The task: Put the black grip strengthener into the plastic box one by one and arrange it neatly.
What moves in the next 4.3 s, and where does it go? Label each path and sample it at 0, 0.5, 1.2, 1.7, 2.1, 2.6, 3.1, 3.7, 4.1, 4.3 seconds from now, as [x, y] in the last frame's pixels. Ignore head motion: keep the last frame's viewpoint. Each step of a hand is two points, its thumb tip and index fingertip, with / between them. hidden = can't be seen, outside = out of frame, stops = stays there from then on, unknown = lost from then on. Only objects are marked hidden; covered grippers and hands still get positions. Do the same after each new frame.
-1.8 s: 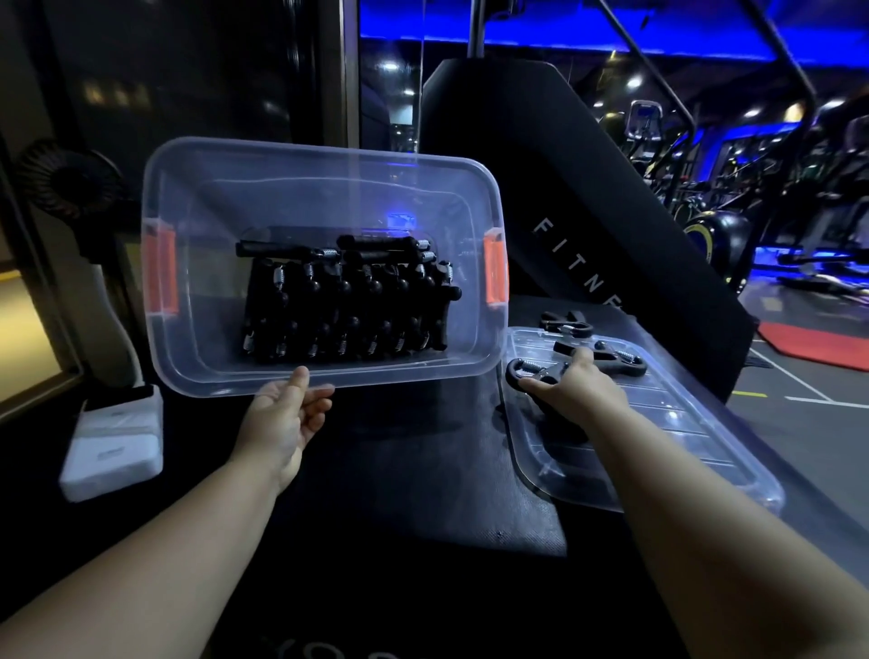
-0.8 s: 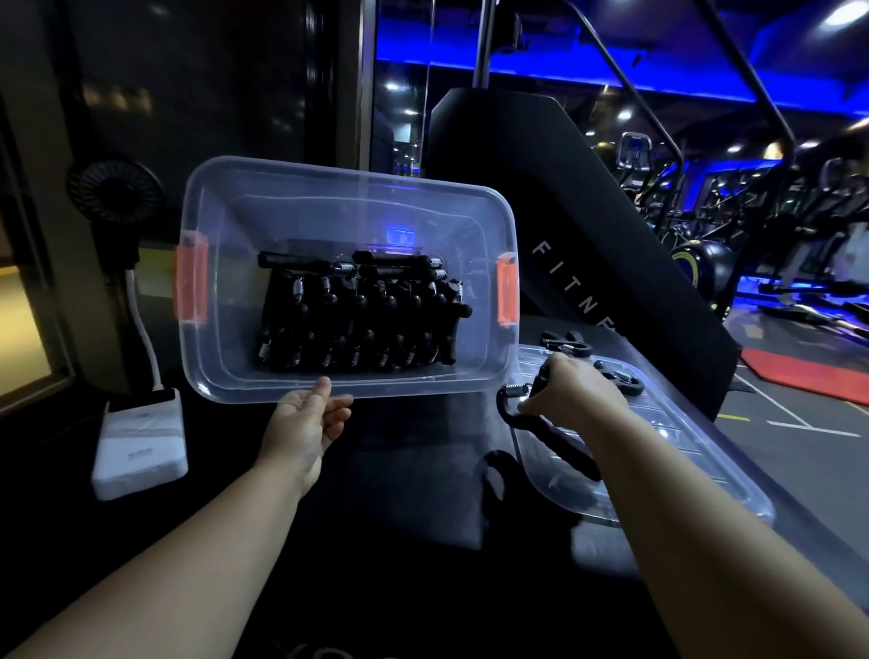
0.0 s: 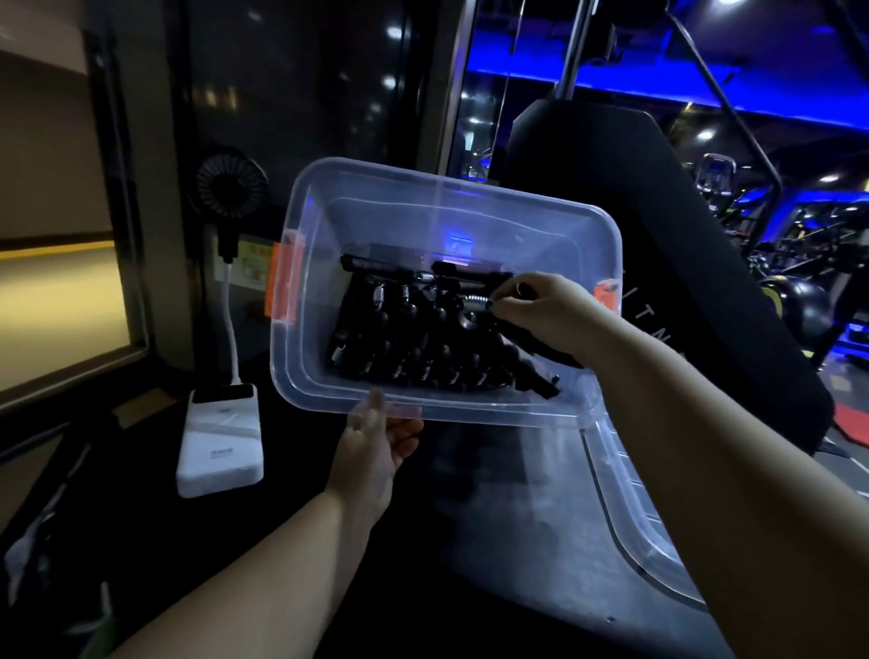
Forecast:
black grip strengthener: [509, 333] [410, 247] [382, 256] [374, 254] [383, 257] [398, 261] [400, 259] stops
black grip strengthener: [686, 424] [686, 424] [686, 424] [686, 424] [686, 424] [686, 424] [686, 424] [686, 424] [659, 429] [644, 443]
left hand: [376, 386]/[399, 401] [356, 387]/[391, 402] [357, 388]/[404, 411] [354, 389]/[398, 403] [362, 384]/[386, 395] [399, 390]/[406, 402] [517, 402]/[502, 414] [516, 407]/[512, 413] stops
right hand: [496, 304]/[494, 310] [395, 248]/[388, 230] [360, 255]/[362, 246] [378, 270]/[395, 228] [496, 311]/[511, 291] [590, 351]/[597, 354] [588, 350]/[595, 359] [645, 412]/[645, 427] [657, 445]/[653, 451] [630, 451]/[627, 444]

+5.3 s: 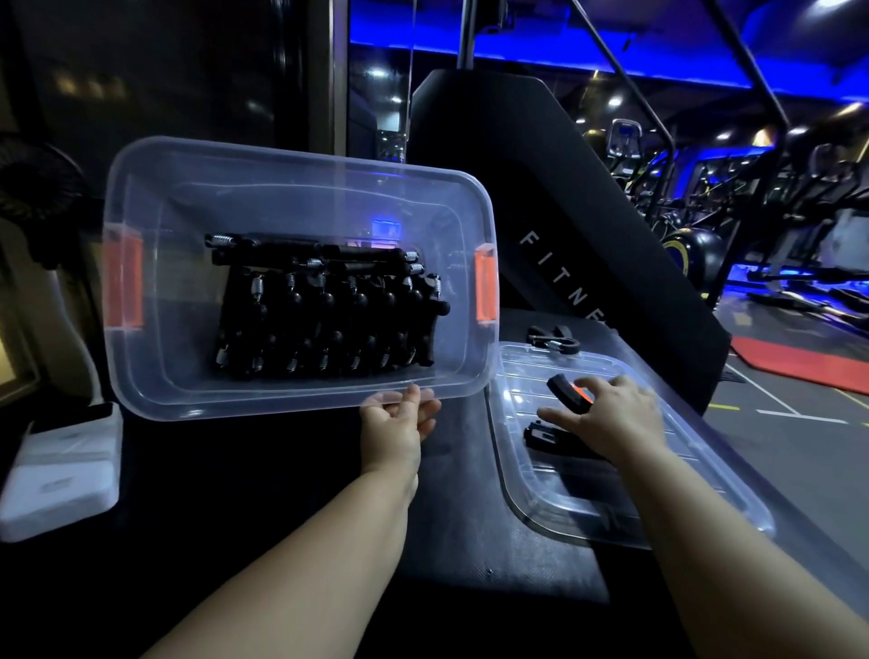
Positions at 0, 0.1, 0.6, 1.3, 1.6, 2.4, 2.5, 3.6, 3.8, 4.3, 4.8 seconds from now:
clear plastic box with orange latches: [306, 279] [303, 280] [306, 288] [304, 302] [307, 292] [306, 259] [307, 260] [323, 270] stops
black grip strengthener: [266, 246] [266, 247] [265, 246] [261, 246] [263, 244] [253, 243] stops
black grip strengthener: [570, 421] [574, 420] [582, 431] [565, 429] [561, 437] [406, 268] [394, 263] [383, 248] [380, 248] stops
left hand: [409, 385]/[405, 391] [408, 386]/[404, 393] [411, 394]/[404, 399] [373, 407]/[392, 409] [367, 399]/[384, 404] [307, 357]/[337, 374] [302, 358]/[335, 374] [312, 379]/[325, 392] stops
right hand: [537, 408]/[572, 388] [543, 407]/[572, 400] [573, 410]/[581, 411] [554, 411]/[571, 400] [562, 419]/[567, 418] [402, 273]/[385, 246] [389, 266]/[373, 240] [386, 239]/[366, 230] [372, 241]/[369, 229] [349, 226]/[367, 245] [355, 227]/[383, 229]

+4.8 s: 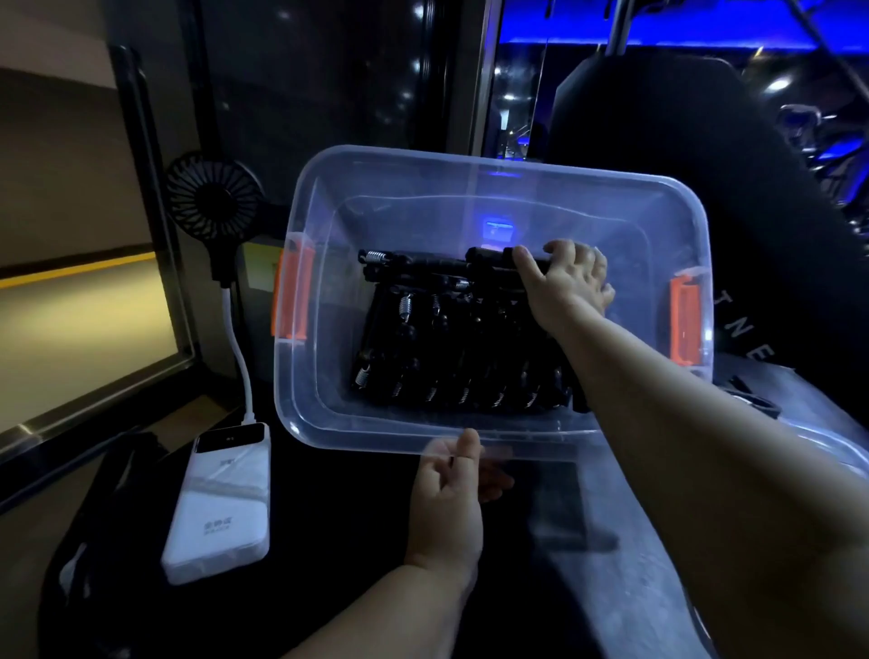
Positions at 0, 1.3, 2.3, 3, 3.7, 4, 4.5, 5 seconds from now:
black grip strengthener: [415, 264] [465, 272] [473, 269] [450, 268] [437, 270] [435, 271] stops
black grip strengthener: [519, 262] [572, 272] [572, 269] [563, 271] [558, 271] [555, 273] stops
black grip strengthener: [750, 398] [750, 398] [740, 396] [751, 464] [759, 521] [753, 523] [741, 508] [662, 524]
right hand: [519, 247]/[545, 249] [746, 390]/[746, 384] [721, 401]/[746, 396] [750, 448]/[778, 472] [716, 534]/[717, 501] [732, 528]/[718, 516] [735, 456]/[750, 459] [654, 463]/[688, 439]

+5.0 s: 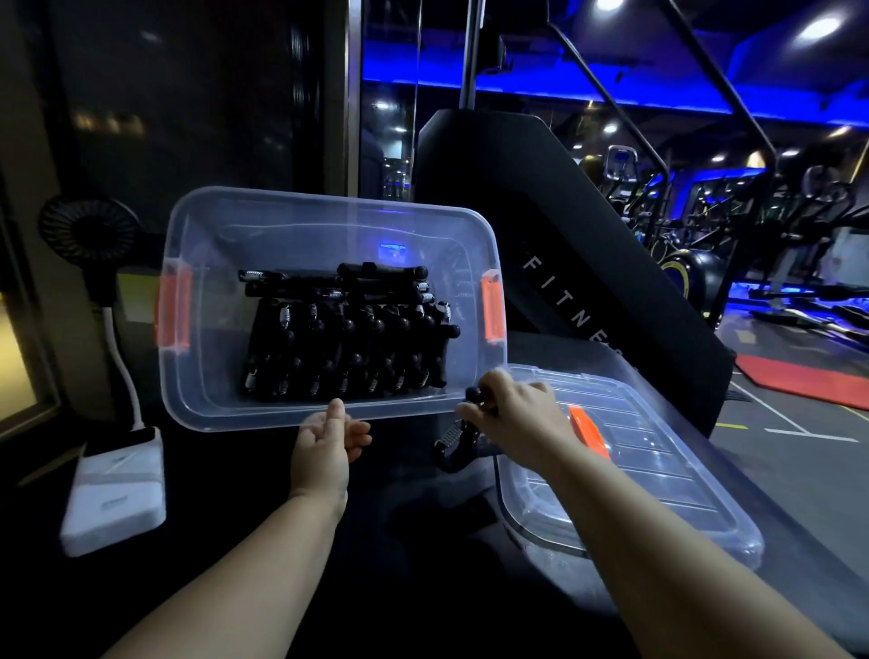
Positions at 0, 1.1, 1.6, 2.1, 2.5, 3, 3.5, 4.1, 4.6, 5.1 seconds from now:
black grip strengthener: [291, 279] [282, 279] [276, 277] [256, 277] [249, 277] [234, 279] [246, 275] [270, 274] [284, 276] [286, 276]
black grip strengthener: [383, 274] [374, 273] [371, 272] [378, 270] [358, 270] [348, 269] [357, 270] [357, 268] [372, 270] [374, 271]
black grip strengthener: [468, 438] [409, 398] [349, 308] [289, 262] [275, 260] [267, 266] [260, 264] [271, 263] [284, 265] [287, 264]
left hand: [334, 399]/[348, 411] [326, 403]/[313, 416] [282, 407]/[313, 423] [240, 400]/[290, 416] [239, 400]/[290, 411] [243, 401]/[283, 414] [239, 397]/[279, 402] [240, 394]/[274, 407] [243, 398]/[275, 410] [255, 373]/[198, 389]
right hand: [457, 396]/[482, 380] [398, 403]/[404, 359] [336, 312]/[348, 288] [284, 262]/[288, 243] [272, 261]/[272, 249] [255, 257]/[266, 255] [273, 272]/[296, 241] [434, 330]/[448, 281] [472, 333]/[504, 307] [477, 322]/[496, 320]

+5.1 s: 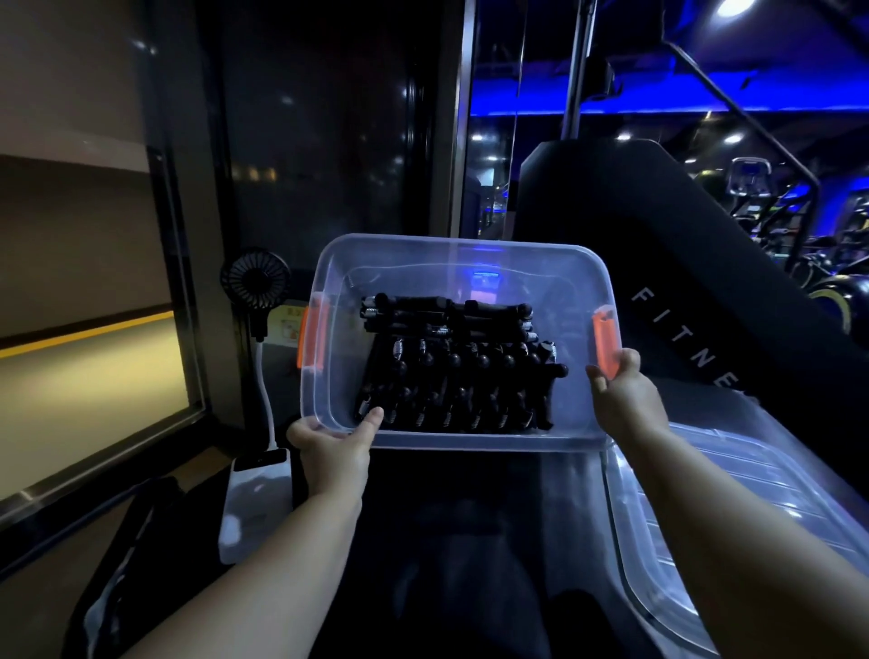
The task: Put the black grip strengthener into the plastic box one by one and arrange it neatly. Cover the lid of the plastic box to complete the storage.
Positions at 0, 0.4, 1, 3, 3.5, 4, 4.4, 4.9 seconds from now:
clear plastic box with orange latches: [459, 342] [477, 340] [547, 354] [529, 363] [536, 345] [548, 326] stops
black grip strengthener: [406, 317] [434, 320] hidden hidden hidden hidden hidden hidden
black grip strengthener: [489, 312] [511, 319] [585, 337] [567, 390] [579, 385] [580, 377] stops
black grip strengthener: [407, 306] [431, 306] [489, 318] [482, 364] [490, 362] [490, 366] stops
left hand: [375, 408]/[327, 419] [370, 380]/[332, 400] [423, 362]/[385, 364] unknown
right hand: [594, 367]/[616, 366] [620, 358]/[634, 366] [721, 374]/[731, 384] [648, 331]/[671, 355] [668, 316]/[693, 344] [666, 324]/[692, 345] [662, 331]/[690, 355] [666, 327]/[697, 356]

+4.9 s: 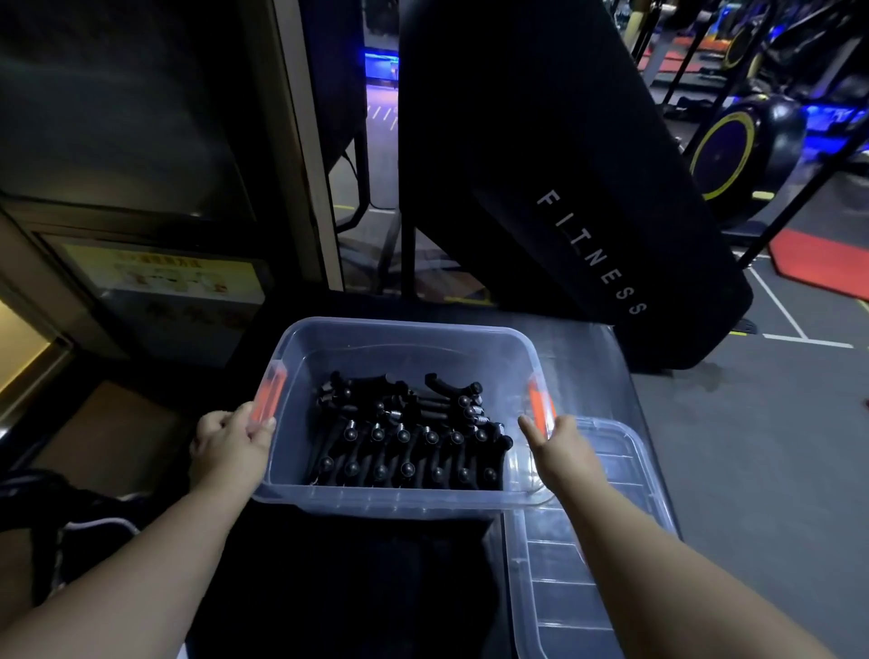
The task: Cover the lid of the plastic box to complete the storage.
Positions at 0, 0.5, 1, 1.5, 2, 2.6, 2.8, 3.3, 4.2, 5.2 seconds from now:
clear plastic lid with orange handle: [592, 543] [592, 543] [605, 536] [630, 542] [736, 458] [595, 285] [507, 293] [410, 374] [408, 394] [409, 396]
left hand: [269, 421]/[252, 409] [569, 431]/[528, 406] [588, 543]/[536, 509] [572, 535]/[538, 527] [658, 454]/[629, 444] [553, 332]/[518, 341] [434, 303]/[403, 322] [258, 384]/[252, 407] [268, 408]/[246, 433] [275, 397]/[266, 422]
right hand: [524, 417]/[549, 433] [600, 443]/[623, 450] [658, 544]/[684, 561] [696, 606]/[748, 622] [812, 533]/outside [686, 386]/[727, 396] [615, 361]/[655, 356] [524, 388]/[559, 366] [531, 404]/[549, 387] [533, 404]/[547, 415]

